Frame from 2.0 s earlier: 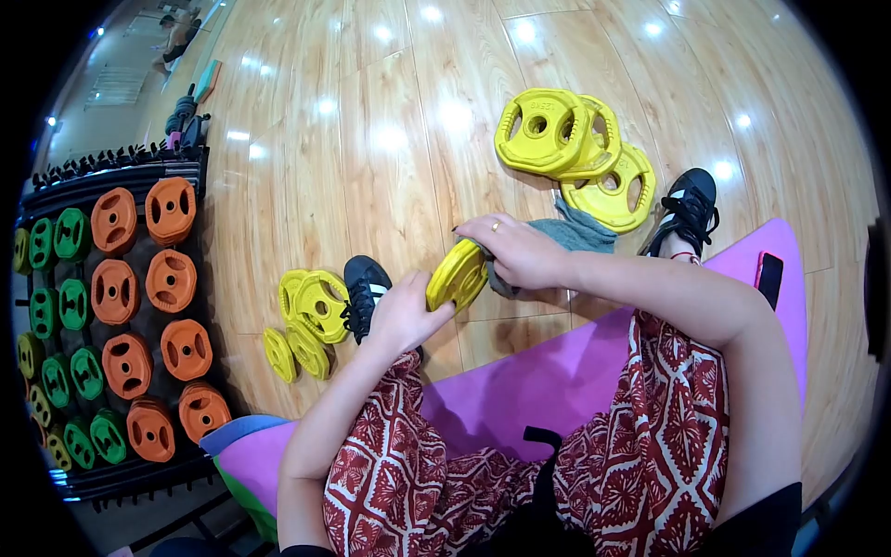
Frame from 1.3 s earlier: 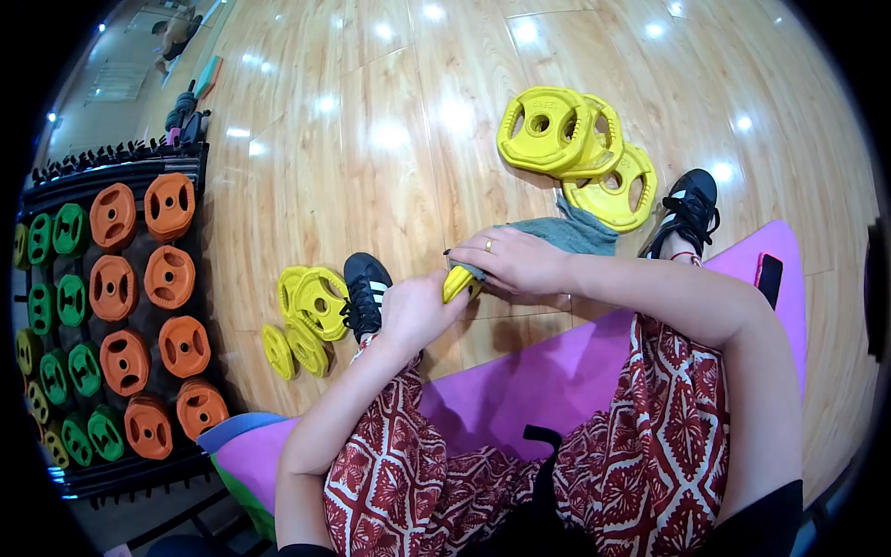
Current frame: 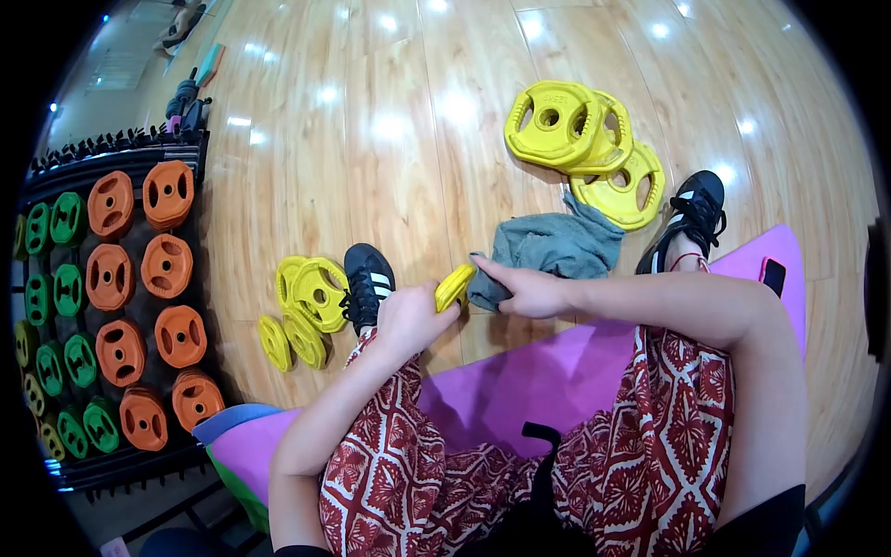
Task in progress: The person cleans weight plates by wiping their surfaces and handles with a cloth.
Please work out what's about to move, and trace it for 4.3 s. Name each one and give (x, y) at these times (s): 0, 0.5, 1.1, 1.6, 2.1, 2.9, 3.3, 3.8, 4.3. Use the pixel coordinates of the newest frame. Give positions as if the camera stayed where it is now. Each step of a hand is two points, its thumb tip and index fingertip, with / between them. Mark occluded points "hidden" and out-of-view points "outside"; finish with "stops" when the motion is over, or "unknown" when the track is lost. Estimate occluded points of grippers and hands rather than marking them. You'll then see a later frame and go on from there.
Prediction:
yellow weight plate: (454, 288) (442, 297) (442, 299) (442, 255) (442, 251) (471, 257) (466, 244) (457, 273) (479, 249)
left hand: (456, 309)/(434, 298) (446, 296)/(426, 294) (444, 296)/(427, 291) (434, 274)/(423, 269) (433, 290)/(415, 242) (477, 323)/(476, 296) (477, 311)/(477, 286) (472, 307)/(466, 265) (479, 318)/(480, 299)
right hand: (514, 312)/(487, 264) (498, 302)/(460, 260) (515, 285)/(495, 268) (516, 277)/(503, 273) (519, 289)/(504, 287) (473, 341)/(440, 329) (478, 319)/(442, 304) (482, 270)/(449, 249) (478, 337)/(439, 316)

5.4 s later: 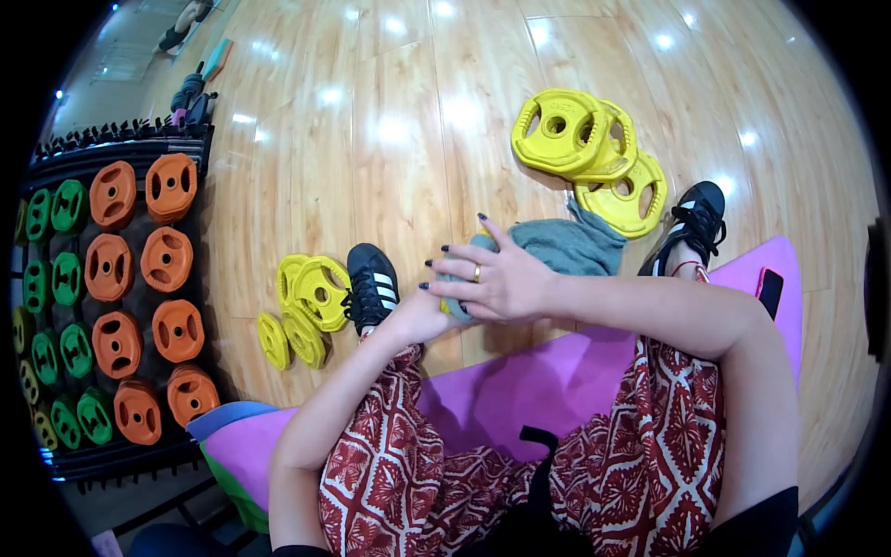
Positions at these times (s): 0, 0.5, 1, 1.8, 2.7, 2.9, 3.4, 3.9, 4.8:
yellow weight plate: (447, 304) (451, 281) (452, 279) (453, 280) (455, 282) (460, 279) (451, 279) (440, 285) (444, 282)
left hand: (471, 317)/(470, 294) (457, 312)/(461, 268) (458, 311)/(462, 265) (457, 318)/(458, 273) (456, 297)/(450, 280) (458, 296)/(454, 280) (451, 300)/(452, 284) (434, 303)/(444, 283) (443, 299)/(451, 279)
right hand: (469, 307)/(434, 286) (477, 275)/(447, 242) (481, 263)/(453, 224) (496, 261)/(461, 223) (498, 274)/(470, 221) (513, 290)/(495, 238) (486, 279)/(467, 220) (465, 311)/(437, 255) (467, 320)/(462, 257)

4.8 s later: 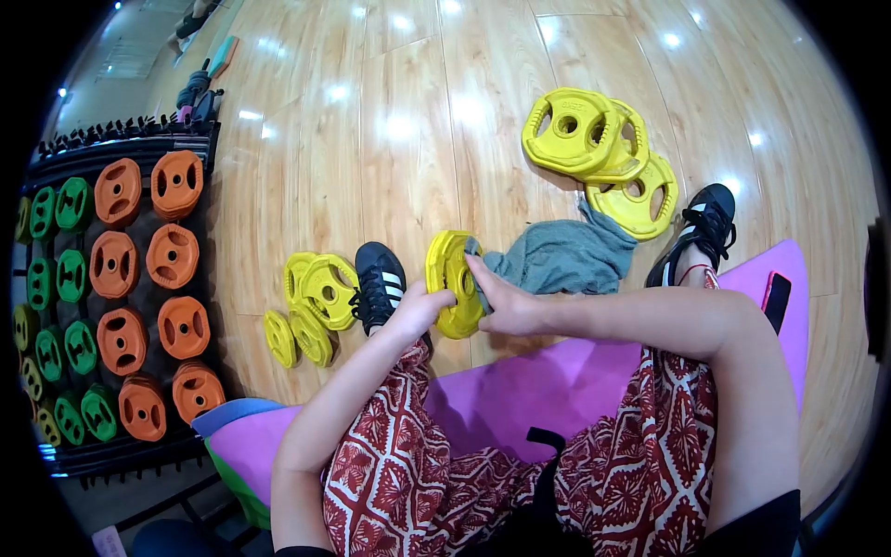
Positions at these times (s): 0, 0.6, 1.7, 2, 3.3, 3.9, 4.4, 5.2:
grey-green cloth: (561, 258) (562, 257) (564, 257) (567, 255) (565, 251) (550, 252) (498, 275) (502, 282)
left hand: (453, 300)/(461, 280) (434, 295)/(443, 278) (449, 297)/(458, 276) (450, 298)/(459, 279) (458, 294)/(465, 275) (464, 300)/(466, 276) (463, 288)/(460, 266) (440, 279)/(443, 275)
right hand: (477, 321)/(472, 257) (499, 309)/(478, 282) (480, 307)/(475, 273) (486, 282)/(487, 261) (501, 289)/(487, 285) (512, 313)/(480, 284) (471, 311)/(459, 298) (503, 276)/(462, 274)

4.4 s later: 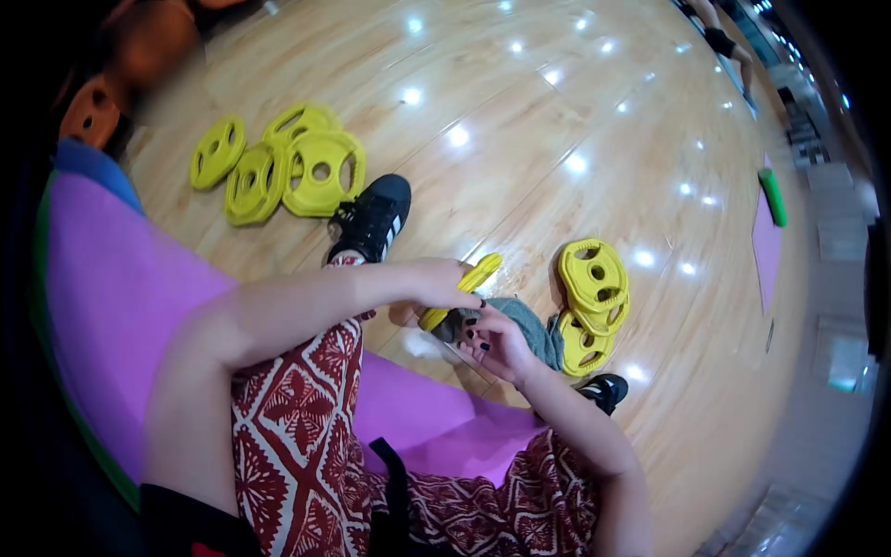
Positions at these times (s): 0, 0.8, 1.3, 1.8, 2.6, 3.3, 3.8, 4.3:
grey-green cloth: (519, 326) (493, 324) (518, 328) stops
left hand: (475, 305)/(471, 282) (478, 286)/(459, 277) (470, 287)/(457, 274) (459, 284)/(449, 275) stops
right hand: (471, 328)/(465, 308) (494, 319)/(470, 291) (459, 341)/(451, 305) (452, 347)/(451, 302) (455, 347)/(456, 300) (457, 340)/(452, 301) (482, 331)/(471, 301) (461, 325)/(454, 297)

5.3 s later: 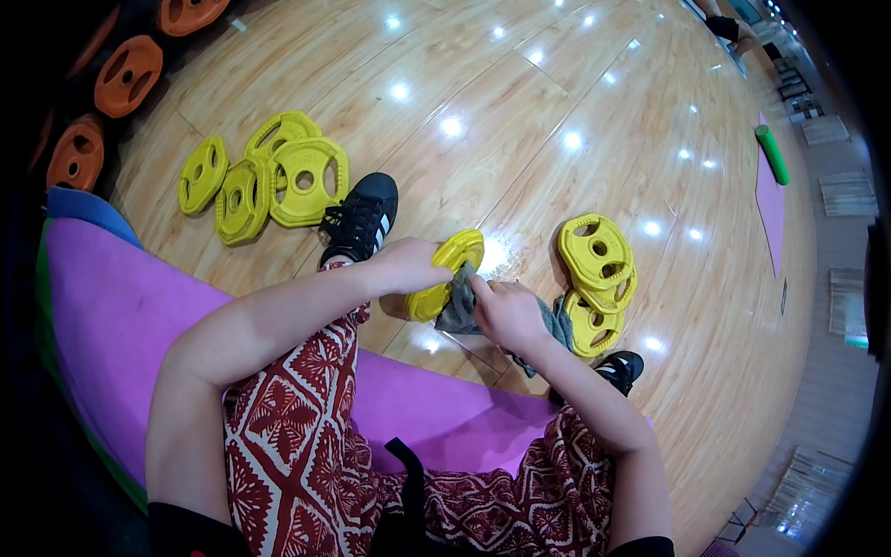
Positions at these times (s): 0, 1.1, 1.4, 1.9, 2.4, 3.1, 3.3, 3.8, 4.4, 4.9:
yellow weight plate: (445, 274) (446, 274) (446, 273) (433, 263) stops
left hand: (449, 276)/(442, 263) (448, 273)/(437, 265) (446, 272)/(434, 264) (431, 259)/(429, 249) (422, 228)/(426, 234) stops
right hand: (484, 308)/(473, 278) (457, 317)/(448, 285) (453, 313)/(446, 290) (437, 294)/(440, 310) (395, 301)/(402, 307) (426, 271)/(416, 284) (441, 282)/(434, 293) (406, 250)/(397, 262) (415, 274)/(411, 294) (426, 285)/(421, 302)

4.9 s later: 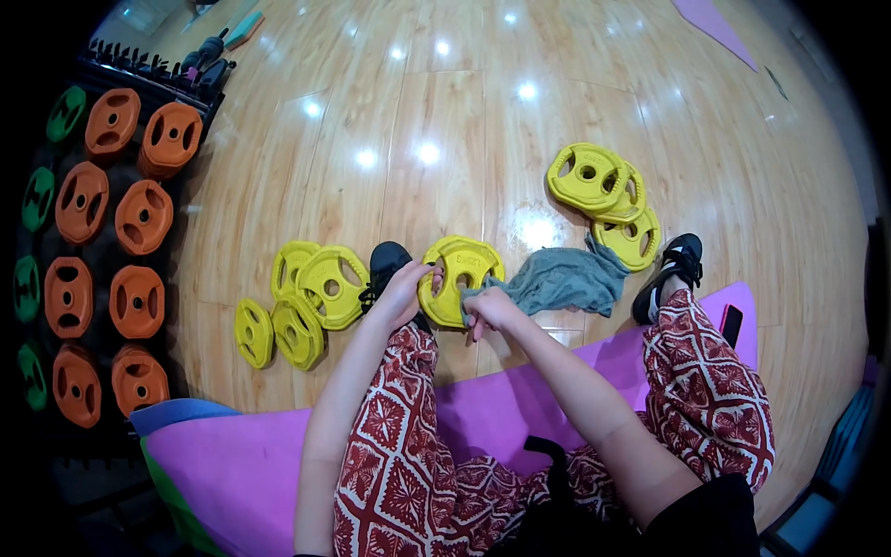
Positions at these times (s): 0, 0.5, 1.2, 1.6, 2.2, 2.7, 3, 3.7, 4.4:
right hand: (465, 304)/(471, 319) (473, 304)/(477, 319) (471, 298)/(478, 319) (472, 298)/(475, 310) (472, 298)/(477, 315) (474, 302)/(479, 317) (498, 295)/(494, 306) (492, 291)/(492, 304) (495, 281)/(498, 298)

